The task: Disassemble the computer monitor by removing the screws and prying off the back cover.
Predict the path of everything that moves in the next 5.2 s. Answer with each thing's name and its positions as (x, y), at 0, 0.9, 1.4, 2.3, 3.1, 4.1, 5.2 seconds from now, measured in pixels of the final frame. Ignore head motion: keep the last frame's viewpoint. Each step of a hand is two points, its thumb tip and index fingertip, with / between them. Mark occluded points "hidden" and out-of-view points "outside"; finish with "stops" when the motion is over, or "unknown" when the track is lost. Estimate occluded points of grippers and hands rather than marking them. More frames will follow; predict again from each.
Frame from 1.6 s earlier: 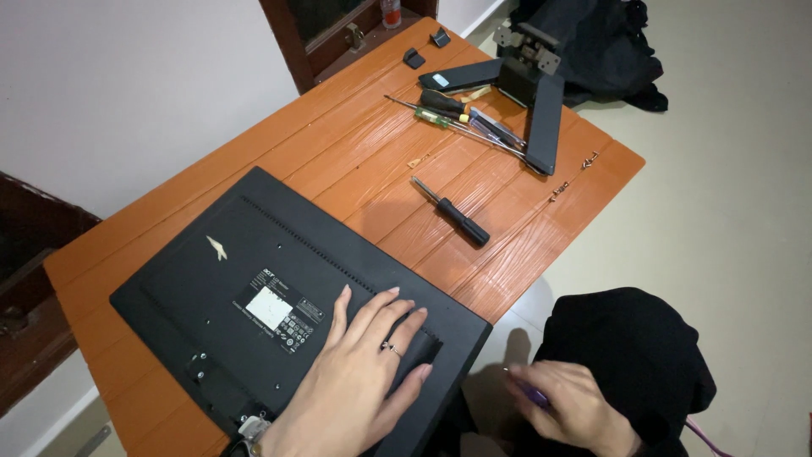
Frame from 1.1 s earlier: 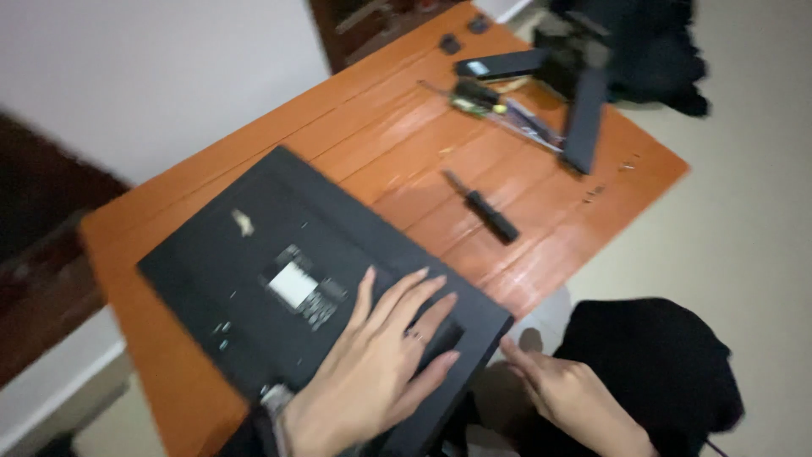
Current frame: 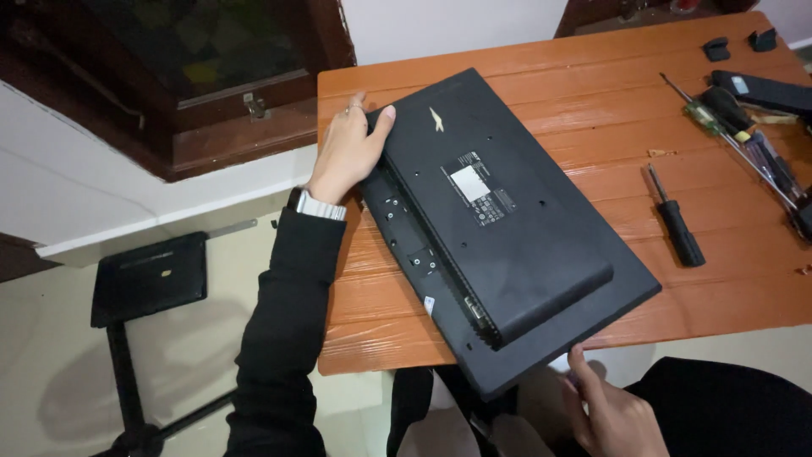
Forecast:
black computer monitor: (497, 228) (494, 200) (491, 199) (486, 202) (483, 201) (487, 207) (487, 214)
thin purple-handled screwdriver: hidden (594, 347) (591, 342) (594, 345) (595, 340) (773, 327) (711, 358)
left hand: (391, 108)/(360, 91) (374, 114)/(347, 105) (367, 111)/(345, 107) (366, 119)/(338, 111) (356, 126)/(327, 115) (364, 113)/(346, 110) (506, 149)/(497, 114)
right hand: (569, 390)/(574, 349) (585, 362)/(597, 303) (581, 361)/(598, 302) (580, 353)/(593, 296) (582, 352)/(597, 294) (771, 328)/outside (721, 367)/(751, 364)

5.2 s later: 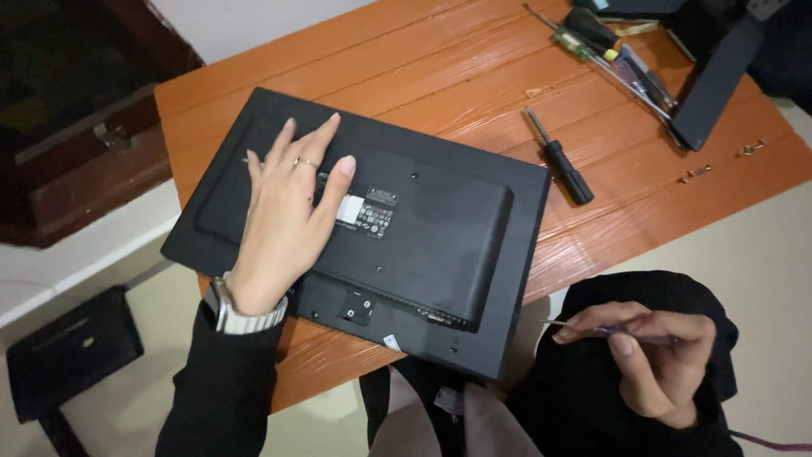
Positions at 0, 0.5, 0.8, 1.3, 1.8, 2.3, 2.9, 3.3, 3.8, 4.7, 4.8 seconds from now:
thin purple-handled screwdriver: (609, 331) (577, 328) (564, 328) (563, 335) (568, 342) (564, 311) (567, 332) (570, 338) (570, 342) stops
left hand: (347, 163)/(337, 119) (338, 161)/(328, 125) (341, 163)/(320, 128) (341, 164)/(319, 129) (341, 164)/(318, 130) (340, 162)/(320, 126) (340, 160)/(318, 127) (342, 158)/(321, 128) (340, 155)/(321, 123) (335, 148)/(320, 117) (333, 146)/(320, 116)
right hand: (620, 338)/(643, 332) (572, 325)/(547, 337) (565, 331)/(538, 343) (582, 346)/(590, 361) (597, 358)/(620, 358) (562, 321)/(575, 314) (566, 335)/(543, 343) (582, 351)/(600, 346) (580, 359)/(602, 352) (589, 355)/(612, 356) (587, 356)/(611, 355)

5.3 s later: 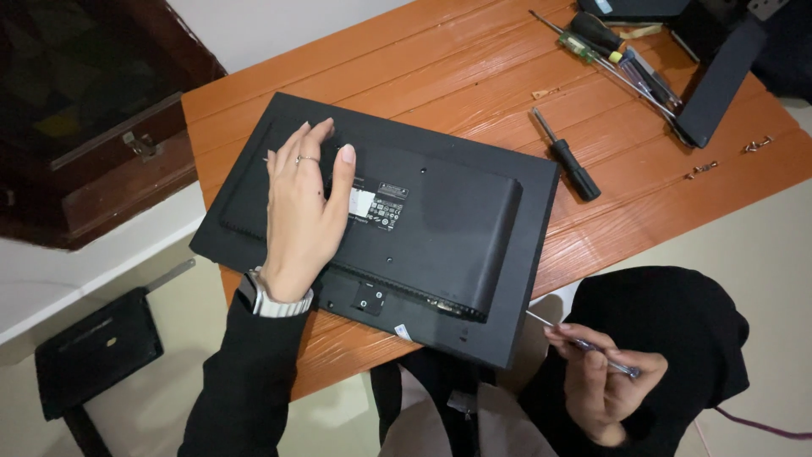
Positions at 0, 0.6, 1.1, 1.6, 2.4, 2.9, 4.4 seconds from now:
black computer monitor: (381, 226) (380, 229) (379, 225) (381, 228) (391, 235) (389, 228) (422, 222)
thin purple-handled screwdriver: (584, 344) (577, 339) (586, 291) (595, 302) (570, 325) (557, 338) (614, 326)
left hand: (346, 152)/(331, 123) (344, 156)/(331, 127) (350, 156)/(336, 126) (354, 156)/(337, 127) (352, 160)/(333, 128) (357, 158)/(339, 129) (218, 165)/(210, 155)
right hand: (598, 356)/(617, 354) (575, 339)/(587, 359) (597, 281)/(610, 273) (603, 294)/(615, 292) (558, 367)/(558, 357) (566, 361)/(545, 338) (618, 348)/(615, 330)

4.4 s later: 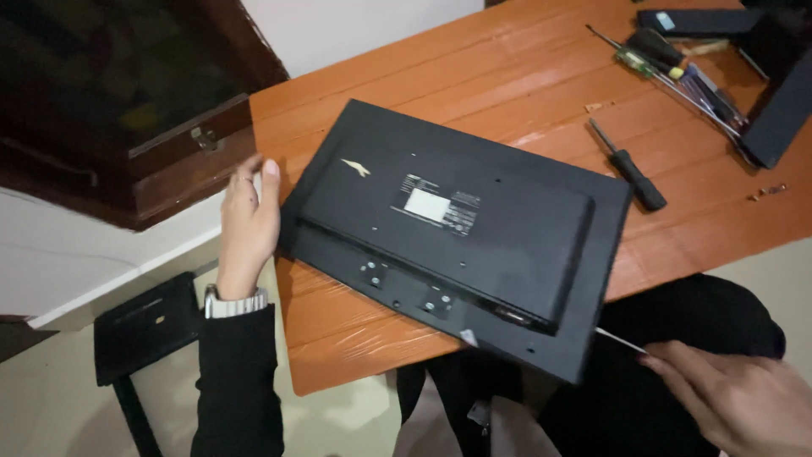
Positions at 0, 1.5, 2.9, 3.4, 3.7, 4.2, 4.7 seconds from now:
black computer monitor: (454, 231) (460, 229) (429, 224) (422, 230) (424, 231) (420, 235) (412, 237)
thin purple-handled screwdriver: (647, 353) (649, 347) (623, 316) (632, 330) (628, 324) (614, 307) (573, 314)
left hand: (270, 164)/(262, 155) (361, 126)/(378, 130) (311, 175)/(315, 184) (444, 145)/(416, 127) (449, 159)/(430, 135) (444, 160)/(432, 131) (440, 159)/(421, 127)
right hand: (651, 376)/(648, 357) (603, 373)/(631, 290) (640, 330)/(643, 316) (647, 344)/(654, 337) (638, 343)/(645, 333) (599, 311)/(592, 306) (588, 327)/(589, 351)

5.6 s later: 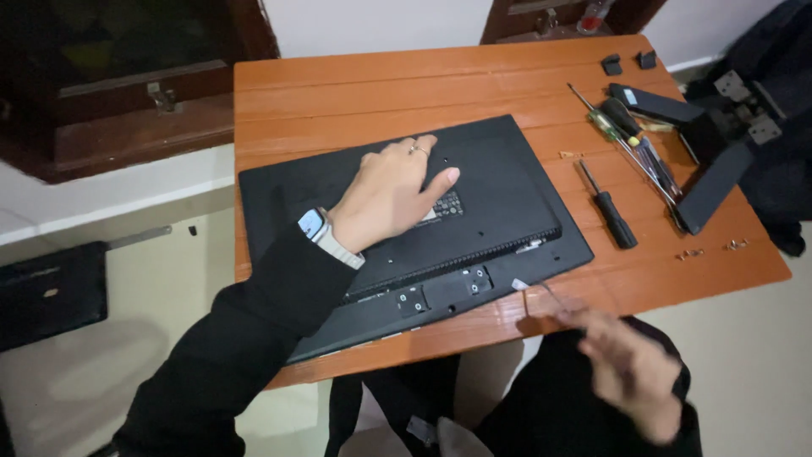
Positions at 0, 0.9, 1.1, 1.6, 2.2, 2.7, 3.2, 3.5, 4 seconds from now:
black computer monitor: (410, 239) (416, 235) (417, 234) (420, 229) (424, 234) (426, 233) (427, 234) (426, 234) (420, 222)
left hand: (453, 171)/(431, 139) (460, 174)/(433, 150) (460, 170)/(434, 144) (475, 187)/(437, 140) (473, 278)/(480, 144) (472, 275)/(485, 143) (474, 274)/(491, 144) (475, 272)/(490, 146) (476, 268)/(477, 143)
right hand: (605, 344)/(569, 322) (571, 338)/(563, 319) (571, 319)/(581, 319) (571, 314)/(584, 316) (577, 332)/(585, 340) (564, 336)/(570, 333) (557, 328)/(570, 325) (566, 314)/(574, 307) (576, 308)/(576, 296)

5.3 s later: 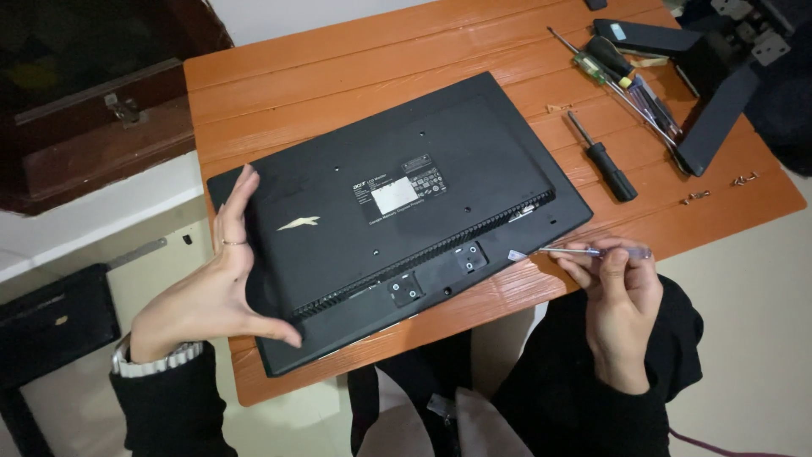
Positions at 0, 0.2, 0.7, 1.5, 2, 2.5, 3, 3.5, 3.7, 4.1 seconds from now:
thin purple-handled screwdriver: (596, 253) (595, 255) (583, 264) (563, 271) (552, 276) (555, 265) (545, 284) (534, 302) stops
left hand: (300, 344)/(250, 176) (302, 341)/(235, 178) (303, 338)/(234, 178) (309, 322)/(258, 180) stops
right hand: (618, 250)/(601, 247) (611, 254)/(596, 251) (566, 275)/(595, 267) (557, 274)/(566, 283) (555, 279)/(556, 283) (561, 282)/(546, 246) (612, 294)/(563, 257) (560, 331)/(518, 287) (558, 328)/(521, 288) (552, 345)/(512, 290)

